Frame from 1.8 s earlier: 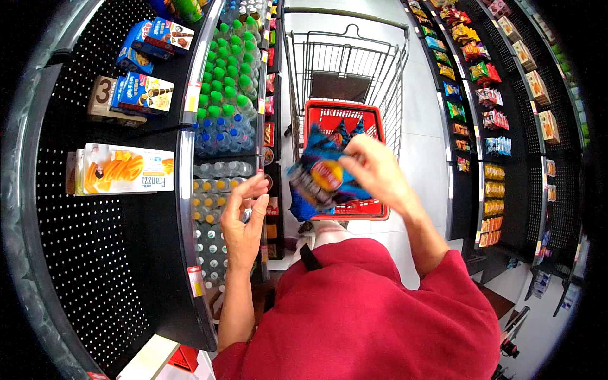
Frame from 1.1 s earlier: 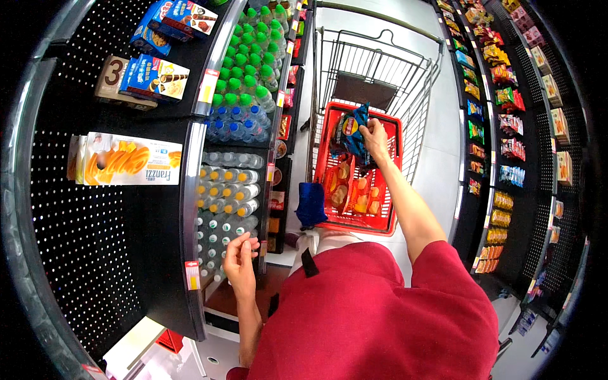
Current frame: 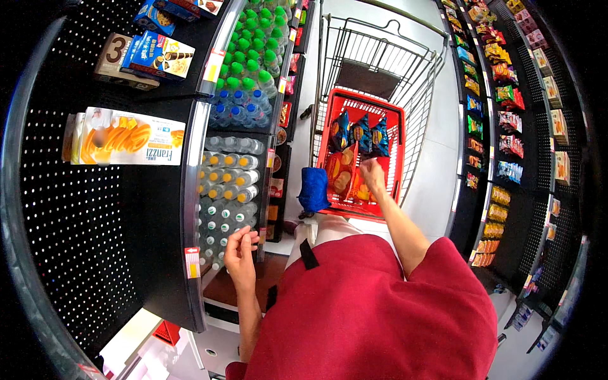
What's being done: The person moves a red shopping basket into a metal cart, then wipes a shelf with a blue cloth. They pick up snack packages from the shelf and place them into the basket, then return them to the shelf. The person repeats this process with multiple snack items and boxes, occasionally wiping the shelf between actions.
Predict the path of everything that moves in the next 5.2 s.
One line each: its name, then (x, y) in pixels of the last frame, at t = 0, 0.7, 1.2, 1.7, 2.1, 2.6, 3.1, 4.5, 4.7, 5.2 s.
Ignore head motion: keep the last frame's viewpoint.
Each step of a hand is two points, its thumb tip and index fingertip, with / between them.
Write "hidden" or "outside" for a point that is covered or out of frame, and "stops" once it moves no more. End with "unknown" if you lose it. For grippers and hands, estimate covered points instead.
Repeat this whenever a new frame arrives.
white and orange Franzzi cookie box: (131, 138) (131, 138) (131, 138) (131, 138) (128, 142) (122, 142) (130, 147) (348, 99) (345, 97) (342, 97)
white and yellow-green Franzzi cookie box: (77, 138) (77, 138) (77, 138) (77, 138) (77, 138) (77, 138) (77, 138) (77, 138) (77, 138) (110, 143)
left hand: (246, 236)/(248, 228) (228, 237)/(230, 229) (122, 187)/(92, 181) (154, 198)/(129, 191) (157, 180)/(140, 171) (150, 173)/(137, 166) (152, 181)/(136, 176) (255, 207)/(246, 196) (214, 199)/(200, 188) (140, 154)/(133, 162)
right hand: (359, 165)/(362, 162) (347, 192)/(352, 192) (265, 150)/(263, 135) (212, 188)/(204, 170) (173, 154)/(169, 117) (150, 150)/(149, 113) (166, 154)/(165, 129) (343, 110)/(351, 115) (346, 110)/(348, 112) (351, 146)/(349, 143)

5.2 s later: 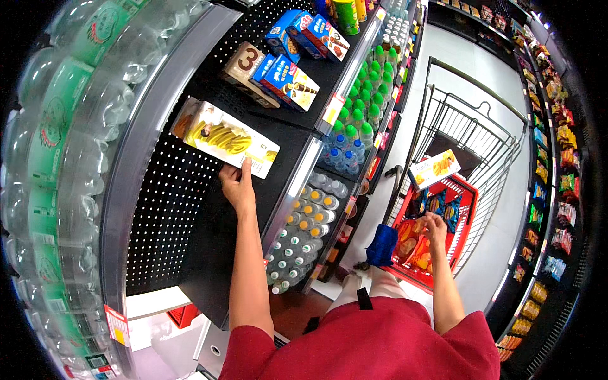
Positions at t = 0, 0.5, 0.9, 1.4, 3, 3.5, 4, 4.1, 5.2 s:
white and yellow-green Franzzi cookie box: (231, 139) (236, 137) (238, 134) (259, 156) (418, 177) stops
white and orange Franzzi cookie box with blue side: (182, 118) (182, 118) (182, 118) (182, 118) (259, 157) (436, 181) (449, 163) (448, 164) (445, 166)
blue cloth: (382, 245) (382, 245) (382, 245) (382, 245) (382, 245) (382, 245) (380, 248) (380, 248) (382, 233)
left hand: (248, 158)/(236, 162) (253, 166)/(245, 164) (260, 167)/(248, 162) (276, 206)/(271, 190) (277, 196)/(268, 183) (376, 226)/(369, 208) (374, 250)/(361, 245) (376, 251)/(362, 247) (391, 253)/(387, 239)
right hand: (428, 216)/(427, 213) (378, 219)/(375, 218) (288, 161)/(292, 134) (298, 189)/(302, 161) (429, 188)/(425, 192) (423, 208)/(426, 201) (441, 173)/(435, 182) (439, 174)/(433, 184) (386, 230)/(380, 232)

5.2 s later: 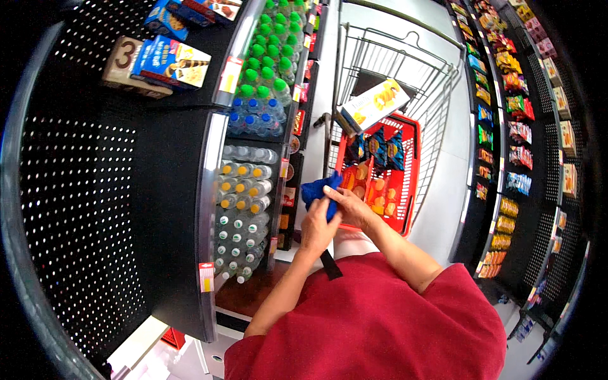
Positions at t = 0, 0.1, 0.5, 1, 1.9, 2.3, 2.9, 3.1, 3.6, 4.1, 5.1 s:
blue cloth: (322, 193) (311, 189) (230, 125) (228, 140) (216, 233) (217, 293) (171, 319) (194, 302) (173, 299) (161, 283) (171, 127)
left hand: (338, 212)/(329, 198) (331, 215)/(323, 197) (187, 245)/(167, 238) (200, 255)/(171, 248) (171, 296)/(171, 277) (187, 356)/(183, 338) outside/(199, 364) (203, 373)/(199, 356) (181, 332)/(178, 321) (165, 285)/(151, 284) (184, 131)/(168, 115)
right hand: (326, 189)/(320, 192) (319, 180)/(312, 182) (224, 151)/(229, 132) (225, 176)/(217, 146) (222, 273)/(221, 260) (227, 319)/(227, 310) (189, 339)/(182, 332) (215, 329)/(196, 327) (203, 325)/(182, 314) (250, 291)/(240, 284) (338, 232)/(336, 225)

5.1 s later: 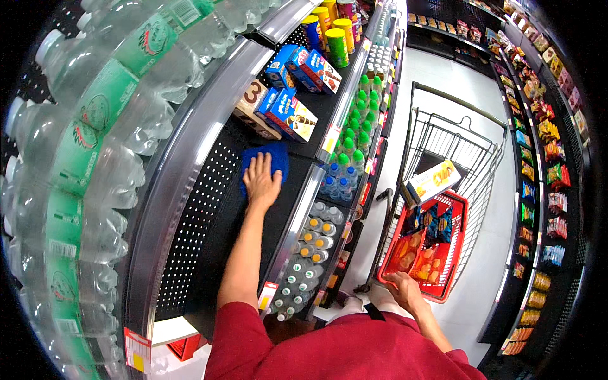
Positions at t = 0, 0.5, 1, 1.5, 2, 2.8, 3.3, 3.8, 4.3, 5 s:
blue cloth: (265, 165) (254, 239) (218, 306) (246, 201) (231, 186) (205, 161) (209, 197) (169, 194) (165, 229) (157, 277)
left hand: (279, 172)/(268, 154) (268, 254)/(254, 232) (233, 308)/(211, 298) (257, 204)/(248, 194) (166, 166)/(153, 161) (203, 176)/(208, 153) (210, 213)/(214, 192) (170, 210)/(161, 187) (163, 247)/(158, 227) (157, 282)/(149, 265)
right hand: (388, 285)/(387, 279) (376, 284)/(373, 279) (366, 290)/(364, 285) (380, 297)/(379, 292) (382, 290)/(383, 285) (390, 292)/(391, 288) (384, 298)/(384, 293) (376, 293)/(376, 288) (368, 297)/(367, 291) (362, 299)/(361, 293)

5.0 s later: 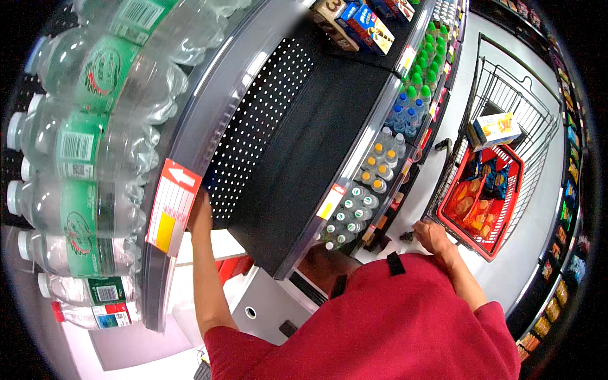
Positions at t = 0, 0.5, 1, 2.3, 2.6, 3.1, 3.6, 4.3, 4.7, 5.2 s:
blue cloth: (206, 183) (213, 210) (211, 215) (308, 60) (282, 107) (241, 214) (311, 212) (420, 221) (427, 225) (444, 202)
left hand: (206, 190)/(199, 170) (214, 226)/(211, 210) (214, 231)/(215, 214) (308, 76)/(312, 62) (280, 126)/(283, 109) (242, 230)/(240, 214) (292, 213)/(302, 205) (400, 193)/(420, 207) (414, 215)/(414, 218) (419, 201)/(413, 203)
right hand: (417, 235)/(417, 229) (417, 238)/(416, 234) (410, 239)/(409, 233) (434, 252)/(437, 247) (433, 242)/(436, 237) (424, 231)/(424, 229) (414, 224)/(410, 222) (441, 208)/(433, 209) (443, 217)/(443, 218) (460, 213)/(464, 216)

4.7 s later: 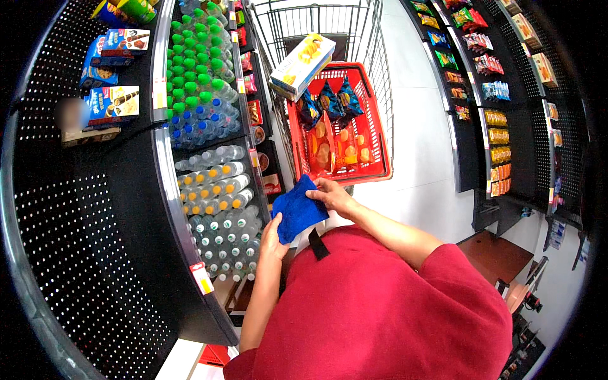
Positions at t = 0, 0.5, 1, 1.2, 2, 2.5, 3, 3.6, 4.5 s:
blue cloth: (299, 209) (300, 174) stops
red Lay's chip bag: (321, 148) (321, 148) (321, 148) (321, 145) (266, 191) (189, 301) (175, 338) (174, 330) (173, 321)
left hand: (280, 211)/(286, 208) (279, 190)/(277, 191) (281, 224)/(283, 223) (280, 225)/(281, 222) (285, 219)/(232, 194) (228, 278)/(198, 278) (193, 331)/(181, 339) (190, 321)/(184, 327) (198, 336)/(191, 344)
right hand: (306, 193)/(308, 190) (325, 166)/(333, 162) (328, 155)/(335, 153) (332, 151)/(335, 150) (317, 158)/(316, 153) (164, 318)/(157, 323) (139, 339)/(133, 336) (139, 313)/(125, 309) (184, 309)/(167, 303)

